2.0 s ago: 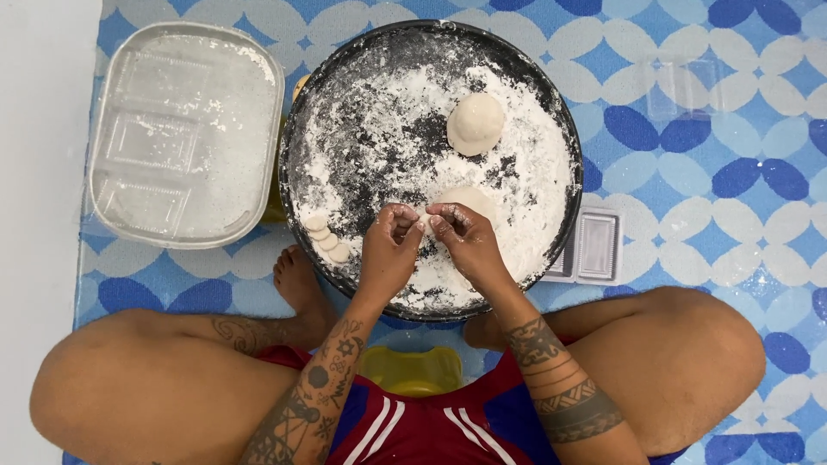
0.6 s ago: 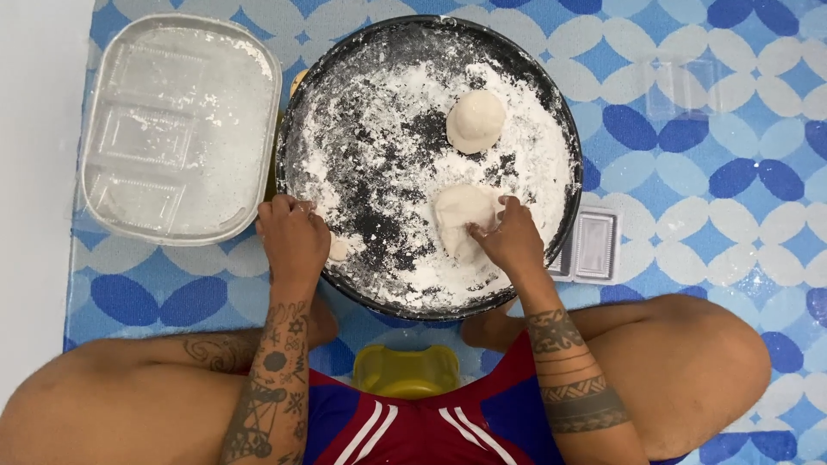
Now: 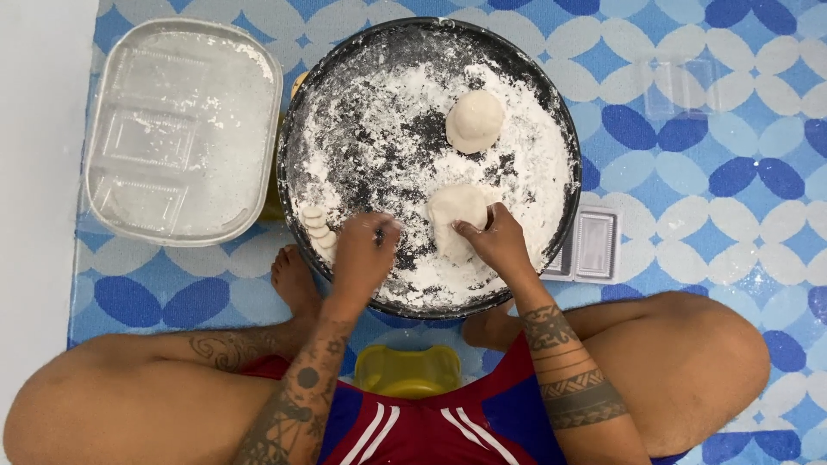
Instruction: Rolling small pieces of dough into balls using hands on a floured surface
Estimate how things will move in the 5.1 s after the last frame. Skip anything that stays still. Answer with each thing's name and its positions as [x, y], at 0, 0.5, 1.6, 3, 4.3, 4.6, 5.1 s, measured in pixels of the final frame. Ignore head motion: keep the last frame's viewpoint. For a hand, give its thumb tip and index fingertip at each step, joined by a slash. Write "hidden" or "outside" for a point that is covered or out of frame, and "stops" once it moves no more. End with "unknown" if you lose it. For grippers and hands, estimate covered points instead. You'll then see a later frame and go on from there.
large dough lump: [459, 217] [449, 211] [459, 198] [438, 209] [461, 192] [472, 192] [472, 192]
small dough piece: hidden hidden hidden hidden [406, 243] [425, 237] [508, 202]
left hand: [395, 228]/[394, 224] [444, 239]/[451, 259] [460, 251]/[458, 269] [439, 261]/[425, 283] [412, 253]/[411, 244] [425, 252]/[426, 238] [439, 252]/[439, 237]
right hand: [454, 223]/[477, 219] [457, 207]/[469, 213] [454, 205]/[476, 188] [426, 232]/[444, 218] [471, 220]/[494, 194] [433, 238]/[427, 223] [503, 210]/[508, 197]

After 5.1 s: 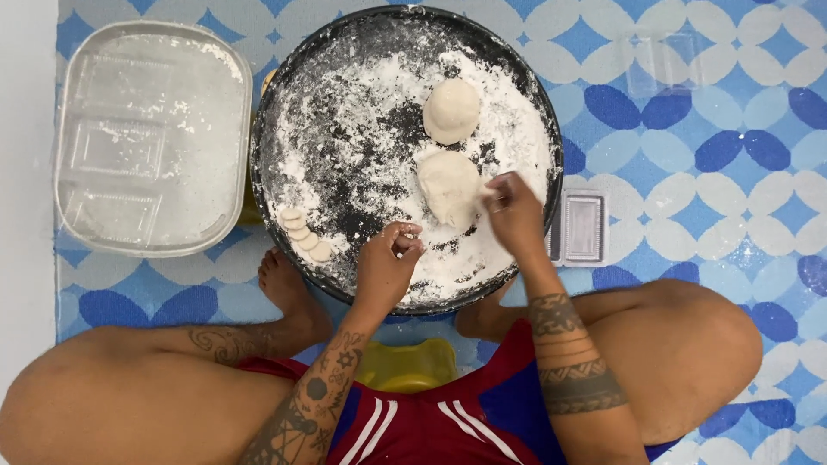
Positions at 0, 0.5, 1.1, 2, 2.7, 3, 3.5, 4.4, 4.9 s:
small dough piece: [488, 191] [497, 212] [496, 211] [497, 210] [440, 230] [435, 221] [427, 229] [409, 218] [412, 197]
left hand: [420, 248]/[420, 232] [417, 236]/[418, 241] [415, 240]/[417, 243] [413, 241]/[416, 244] [435, 249]/[428, 224] [438, 243]/[427, 213] [423, 235]/[428, 219] [400, 215]/[405, 213] [405, 198]/[412, 210]
right hand: [485, 200]/[488, 187] [498, 219]/[502, 208] [500, 221]/[502, 213] [504, 221]/[502, 211] [446, 235]/[447, 220] [434, 228]/[440, 209] [429, 220]/[430, 225] [412, 229]/[415, 216] [422, 190]/[410, 196]

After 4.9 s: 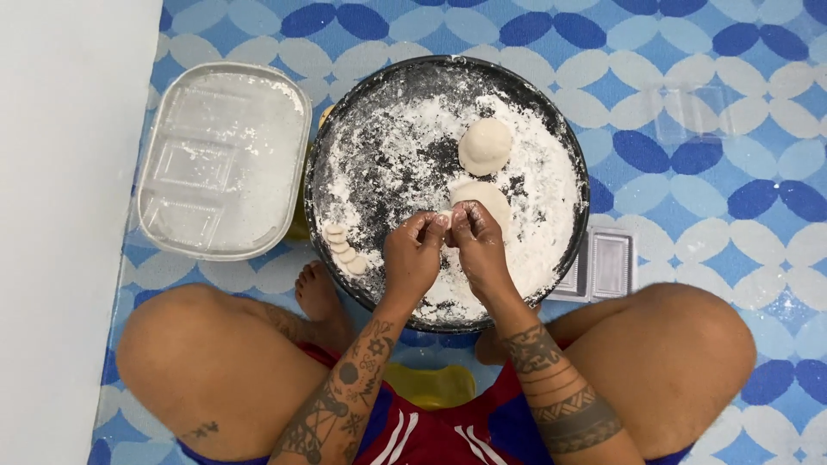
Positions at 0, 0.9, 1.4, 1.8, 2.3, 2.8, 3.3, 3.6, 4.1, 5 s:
small dough piece: [447, 218] [466, 203] [447, 205] [470, 210] [465, 210] [457, 202] [448, 205] [462, 207] [456, 205] [452, 213]
left hand: [442, 218]/[447, 230] [480, 210]/[465, 190] [436, 205]/[440, 192] [463, 209]/[464, 205] [457, 208]/[458, 208] [459, 202]/[452, 203] [441, 203]/[447, 221] [454, 205]/[449, 201] [453, 204]/[455, 203] [456, 216]/[454, 221]
right hand: [457, 213]/[445, 218] [478, 193]/[473, 201] [458, 195]/[450, 190] [467, 207]/[461, 201] [475, 207]/[458, 206] [450, 215]/[458, 200] [448, 217]/[450, 203] [466, 206]/[462, 199] [470, 214]/[462, 207] [463, 203]/[457, 208]

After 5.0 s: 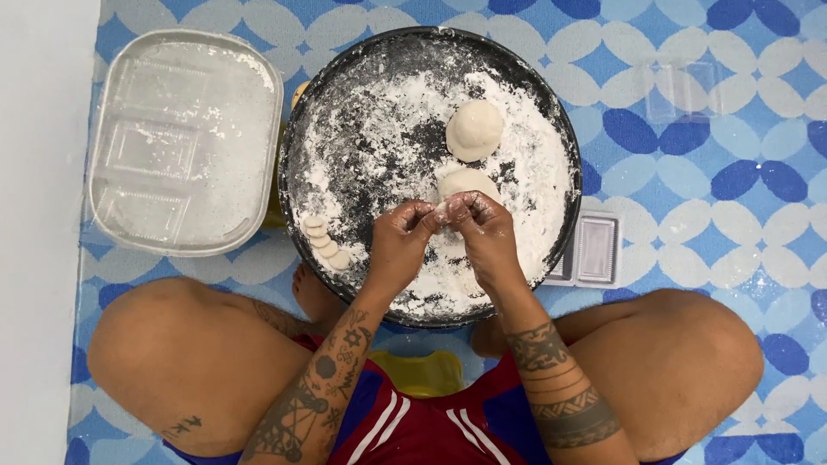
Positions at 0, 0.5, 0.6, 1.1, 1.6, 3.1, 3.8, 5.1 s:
large dough lump: [468, 189] [468, 189] [468, 189] [468, 189] [468, 189] [469, 202] [462, 196] [445, 257]
small dough piece: [441, 211] [436, 204] [436, 209] [438, 206] [436, 206] hidden [312, 213] [312, 213]
left hand: [445, 211]/[443, 215] [429, 206]/[434, 201] [435, 207]/[432, 208] [439, 203]/[440, 214] [421, 200]/[432, 206] [305, 212]/[303, 204] [429, 230]/[426, 207] [452, 253]/[469, 244]
right hand: [452, 197]/[445, 201] [436, 215]/[442, 191] [435, 216]/[446, 187] [450, 204]/[445, 205] [436, 212]/[449, 182] [486, 210]/[503, 196] [467, 220]/[484, 209] [490, 206]/[474, 198]

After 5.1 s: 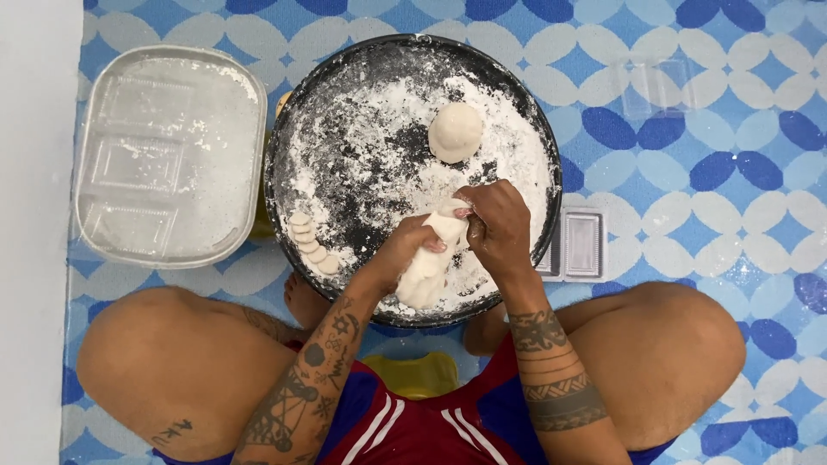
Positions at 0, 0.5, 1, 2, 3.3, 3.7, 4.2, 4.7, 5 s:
large dough lump: [430, 256] [415, 265] [430, 261] [439, 249] [424, 253] stops
small dough piece: hidden hidden hidden hidden [447, 202] [440, 205] [439, 207] [421, 222] [406, 210]
left hand: [437, 251]/[453, 242] [420, 233]/[454, 255] [440, 242]/[447, 255] [469, 249]/[436, 234] [447, 226]/[447, 199] [431, 214]/[433, 207] [452, 230]/[432, 194] [431, 230]/[436, 208] [407, 221]/[415, 200]
right hand: [470, 204]/[455, 196] [467, 196]/[450, 201] [461, 192]/[451, 196] [474, 174]/[457, 181] [447, 191]/[446, 191] [450, 192]/[433, 191] [454, 190]/[428, 187] [438, 212]/[429, 195] [452, 205]/[433, 198]

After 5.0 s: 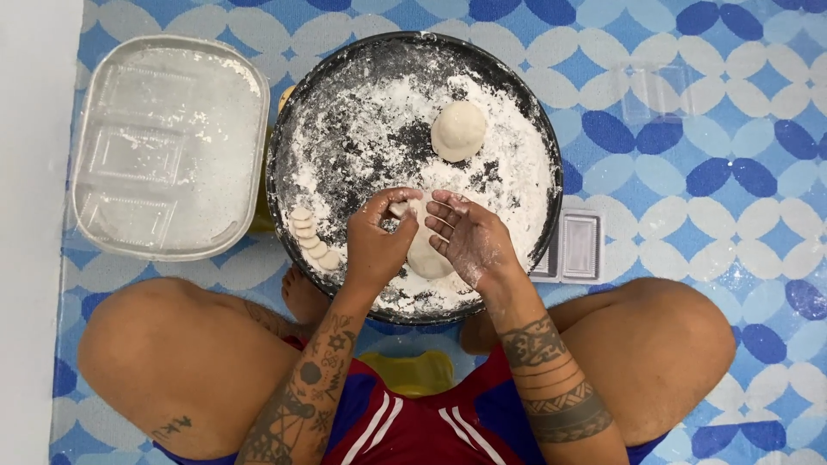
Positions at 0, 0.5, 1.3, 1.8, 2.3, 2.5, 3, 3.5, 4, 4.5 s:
small dough piece: [411, 207] [394, 203] [428, 197] [433, 197] [434, 186] [429, 197] [425, 198] [424, 200] [430, 202] [420, 192]
left hand: [412, 218]/[420, 197] [409, 205]/[396, 192] [409, 194]/[422, 192] [434, 209]/[435, 196] [425, 208]/[419, 179] [428, 211]/[419, 186] [421, 206]/[418, 204] [427, 208]/[415, 206] [431, 205]/[427, 196] [406, 196]/[420, 189]
right hand: [456, 204]/[437, 196] [427, 235]/[450, 211] [430, 205]/[430, 192] [438, 192]/[432, 189] [437, 191]/[449, 166] [427, 197]/[429, 183] [434, 193]/[444, 178] [435, 193]/[428, 198] [441, 194]/[429, 216] [430, 197]/[426, 208]

